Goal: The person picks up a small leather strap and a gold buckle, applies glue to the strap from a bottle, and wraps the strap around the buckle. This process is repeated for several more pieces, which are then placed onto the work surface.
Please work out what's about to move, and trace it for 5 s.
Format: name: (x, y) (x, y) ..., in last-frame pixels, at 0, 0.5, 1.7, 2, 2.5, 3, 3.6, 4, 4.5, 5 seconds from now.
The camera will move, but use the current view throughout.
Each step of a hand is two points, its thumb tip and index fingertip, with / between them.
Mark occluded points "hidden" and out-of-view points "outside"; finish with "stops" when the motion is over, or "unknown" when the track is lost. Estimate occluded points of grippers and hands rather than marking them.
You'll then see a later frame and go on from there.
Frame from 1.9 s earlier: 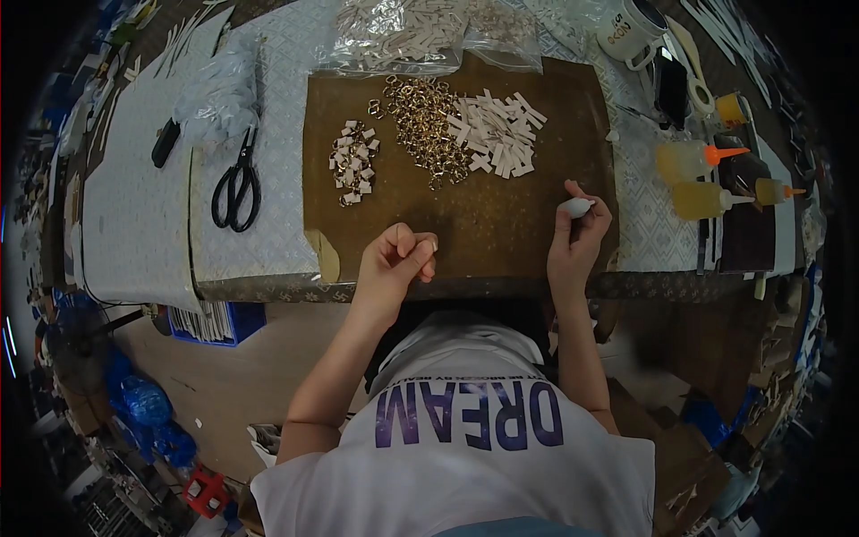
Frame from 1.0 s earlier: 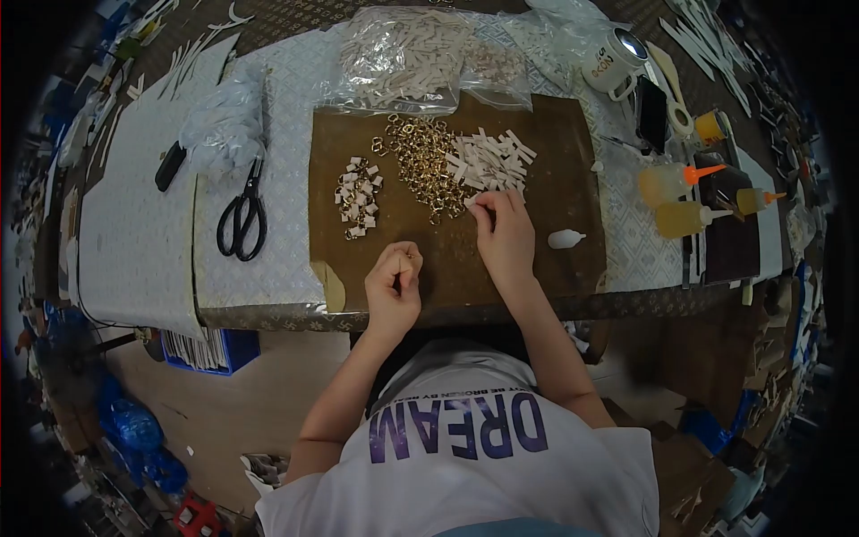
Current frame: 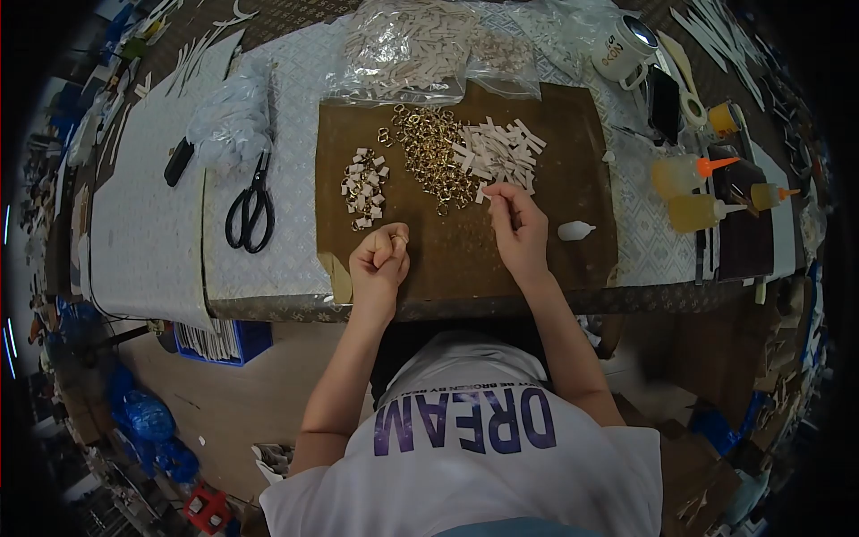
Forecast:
small white glue bottle: (574, 231) (574, 231) (574, 231) (574, 231) (574, 231) (574, 231) (574, 231) (574, 231) (574, 231) (557, 256)
gold buckle with leather loop: (401, 236) (434, 247) hidden hidden hidden hidden hidden hidden hidden hidden
small pale leather strap: (489, 195) (440, 235) (474, 216) hidden hidden hidden hidden hidden (472, 248) (470, 263)
small gold buckle: hidden hidden (444, 213) hidden hidden hidden hidden hidden (476, 248) (474, 264)
left hand: (403, 245)/(381, 264) (427, 253)/(422, 244) (441, 218)/(435, 210) (486, 216)/(490, 205) (558, 256)/(564, 254) (531, 313)/(538, 308) (532, 300)/(541, 289) (472, 291)/(479, 275) (458, 250)/(461, 237) (457, 264)/(459, 251)
right hand: (494, 200)/(488, 192) (445, 254)/(445, 239) (486, 220)/(481, 211) (484, 215)/(480, 216) (460, 242)/(461, 242) (452, 261)/(455, 259) (498, 276)/(501, 275) (493, 280)/(494, 283) (578, 271)/(598, 267) (549, 271)/(555, 240)

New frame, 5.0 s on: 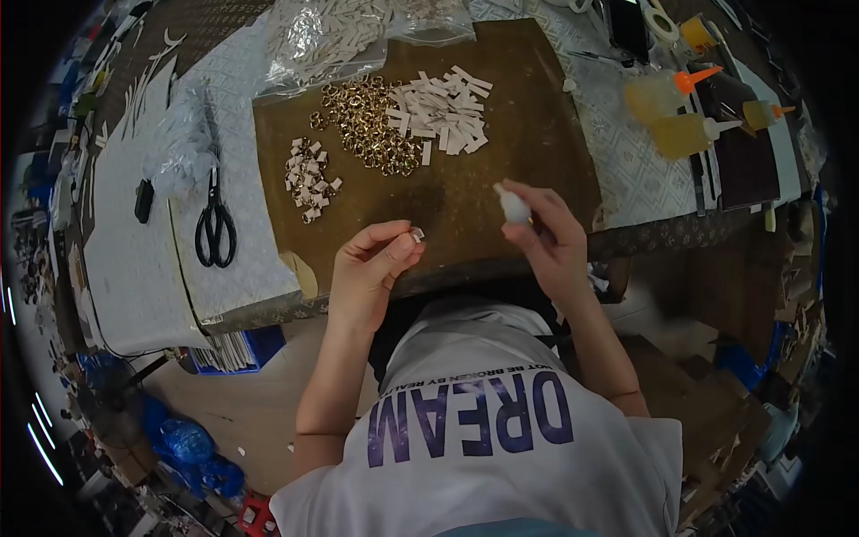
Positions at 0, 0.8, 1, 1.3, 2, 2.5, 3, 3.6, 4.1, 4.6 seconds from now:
small white glue bottle: (515, 208) (476, 245) (475, 249) (469, 249) (543, 183) (550, 172) stops
small pale leather strap: (417, 235) (423, 236) (425, 240) (428, 244) (418, 235) (422, 236) (418, 237) (371, 223) (362, 213) (364, 212)
small gold buckle: (421, 235) (423, 233) (424, 234) (426, 238) (423, 234) (425, 236) (420, 238) (369, 222) (365, 214) (368, 213)
small pale leather strap: hidden hidden hidden hidden hidden hidden hidden (437, 135) (419, 207) (419, 205)
left hand: (402, 239)/(404, 224) (415, 244)/(413, 226) (417, 249)/(416, 230) (419, 250)/(418, 233) (406, 239)/(406, 225) (413, 239)/(411, 226) (411, 234)/(382, 236) (378, 223)/(353, 235) (366, 216)/(343, 235) (371, 225)/(346, 242)
right hand: (508, 227)/(510, 190) (470, 263)/(471, 225) (471, 265)/(470, 227) (469, 266)/(466, 229) (525, 200)/(531, 166) (535, 174)/(546, 154) (537, 169)/(557, 152) (434, 144)/(456, 139) (427, 216)/(436, 212) (432, 208)/(424, 195)

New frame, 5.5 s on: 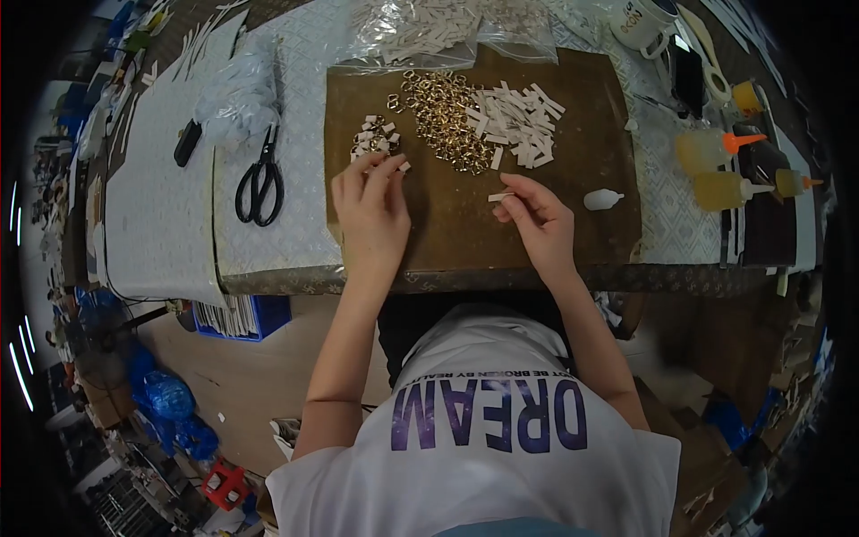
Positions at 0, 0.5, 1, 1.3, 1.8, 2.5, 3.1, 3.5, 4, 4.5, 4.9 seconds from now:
small white glue bottle: (601, 200) (601, 200) (601, 200) (601, 200) (601, 200) (601, 200) (601, 200) (601, 200) (601, 200) (586, 213) (549, 253)
small pale leather strap: (400, 187) (382, 180) (390, 191) stops
small pale leather strap: (499, 197) (497, 196) (495, 197) (495, 195) (499, 191) (500, 219) (502, 233) (503, 242) (503, 234) stops
small gold buckle: hidden hidden hidden hidden (463, 166) (491, 226) (498, 236) (503, 242) (507, 232) (502, 227) (500, 230)
left hand: (394, 175)/(399, 162) (377, 187)/(381, 165) (377, 196)/(376, 191) (411, 176)/(409, 163) (455, 176)/(452, 168) (478, 219)/(496, 215) (486, 251)/(500, 240) (493, 246)/(499, 235) (494, 238)/(496, 224) (483, 228)/(486, 217) (485, 235)/(487, 221)
right hand: (509, 198)/(502, 186) (507, 198)/(502, 191) (506, 198)/(501, 191) (510, 193)/(506, 187) (509, 195)/(505, 189) (513, 212)/(510, 209) (511, 235)/(512, 226) (510, 250)/(513, 244) (562, 230)/(568, 220) (572, 227)/(580, 196) (538, 269)/(549, 232)

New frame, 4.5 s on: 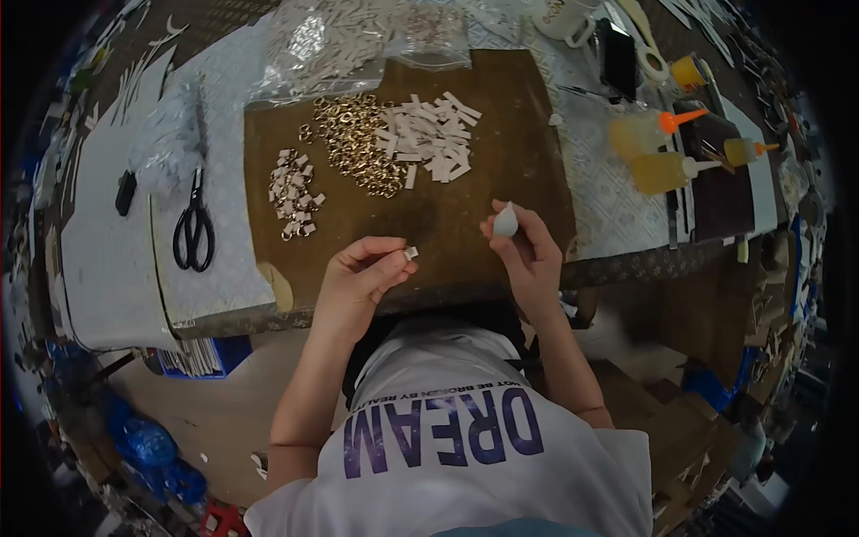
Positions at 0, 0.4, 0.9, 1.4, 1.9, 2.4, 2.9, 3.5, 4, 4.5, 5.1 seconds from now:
small white glue bottle: (505, 223) (465, 272) (460, 278) (456, 276) (457, 272) (449, 275) (456, 256) (449, 271) (445, 272) (445, 271) (537, 190)
small pale leather strap: (411, 252) (411, 259) (412, 267) (408, 271) (397, 263) (397, 263) (396, 263) (396, 266) stops
small gold buckle: (415, 251) (412, 255) (411, 260) (408, 265) (402, 260) (401, 261) (401, 261) (400, 263) (401, 263) stops
left hand: (394, 256)/(397, 242) (396, 263)/(398, 248) (406, 273)/(404, 257) (398, 276)/(399, 262) (381, 268)/(386, 254) unknown
right hand: (490, 240)/(496, 206) (456, 290)/(460, 252) (452, 293)/(456, 257) (447, 293)/(450, 259) (450, 287)/(450, 255) (443, 290)/(443, 259) (454, 273)/(453, 244) (445, 287)/(446, 255) (444, 287)/(443, 253) (445, 285)/(444, 251) (524, 200)/(533, 180)

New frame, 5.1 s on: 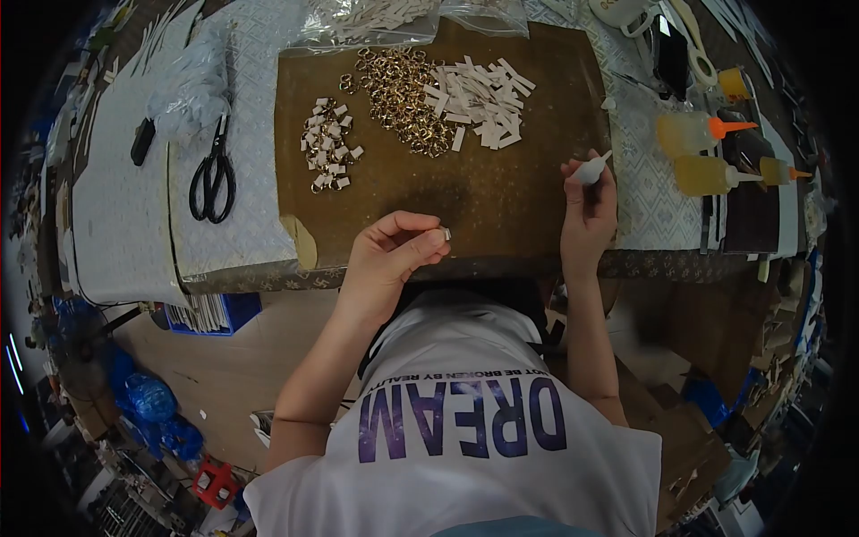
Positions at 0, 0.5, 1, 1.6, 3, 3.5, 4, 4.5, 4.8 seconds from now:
small pale leather strap: (446, 234) (444, 231) (437, 232) (424, 229) (398, 208) (391, 212) (399, 214) (398, 211) (419, 229)
small gold buckle: (448, 234) (447, 231) (440, 232) (426, 229) (400, 206) hidden hidden hidden (419, 226)
small pale leather strap: (459, 138) (459, 138) (459, 138) (459, 138) (458, 186) (456, 192) (521, 175) (511, 196) (460, 220)
left hand: (432, 235)/(434, 221) (432, 230)/(432, 220) (427, 232)/(403, 234) (415, 228)/(382, 240) (391, 210)/(354, 230) (392, 211)/(358, 233) (396, 219)/(359, 241) (396, 212)/(368, 230) (410, 232)/(406, 220)
right hand: (576, 179)/(586, 160) (565, 179)/(578, 161) (560, 177)/(573, 161) (567, 205)/(592, 196) (472, 183)/(466, 175) (476, 187)/(466, 183) (531, 182)/(527, 169) (522, 189)/(513, 185) (476, 216)/(467, 215)

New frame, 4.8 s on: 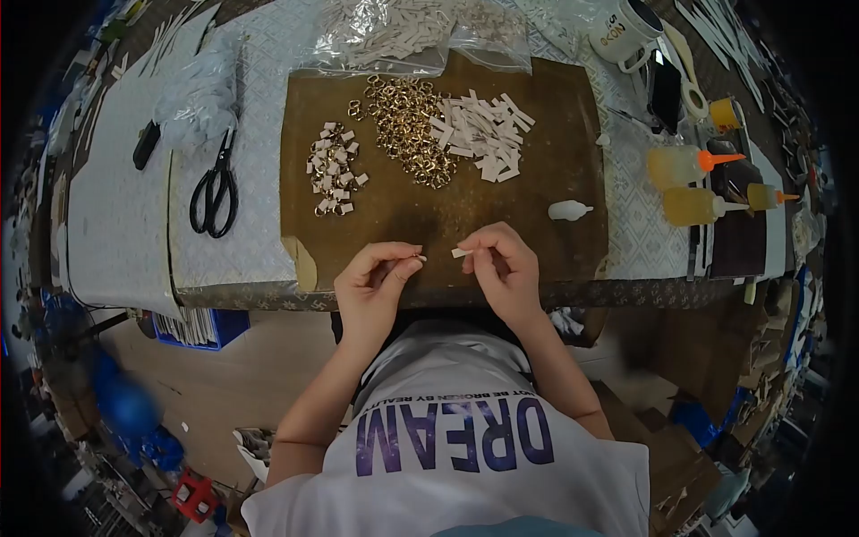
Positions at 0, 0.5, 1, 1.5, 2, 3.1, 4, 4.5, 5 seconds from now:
small white glue bottle: (568, 211) (568, 211) (568, 211) (568, 211) (568, 211) (568, 211) (568, 211) (568, 211) (514, 257)
small pale leather strap: (462, 251) (432, 259) (473, 224) (476, 227) (495, 216) (453, 282) (453, 285) (450, 254) (449, 254)
small gold buckle: (356, 110) (356, 110) (356, 110) (366, 106) (404, 144) (452, 276) (451, 279) (447, 251) (448, 251)
left hand: (413, 261)/(409, 249) (415, 267)/(418, 258) (353, 208)/(355, 193) (362, 110)/(365, 96) (396, 142)/(402, 134) (438, 276)/(454, 260) (445, 280)/(451, 266) (433, 257)/(436, 242) (432, 255)/(435, 239)
right hand: (476, 248)/(467, 246) (437, 268)/(436, 257) (482, 230)/(479, 217) (488, 230)/(490, 224) (498, 225)/(497, 216) (464, 281)/(463, 275) (461, 284)/(466, 281) (554, 239)/(574, 230) (508, 277)/(519, 238)

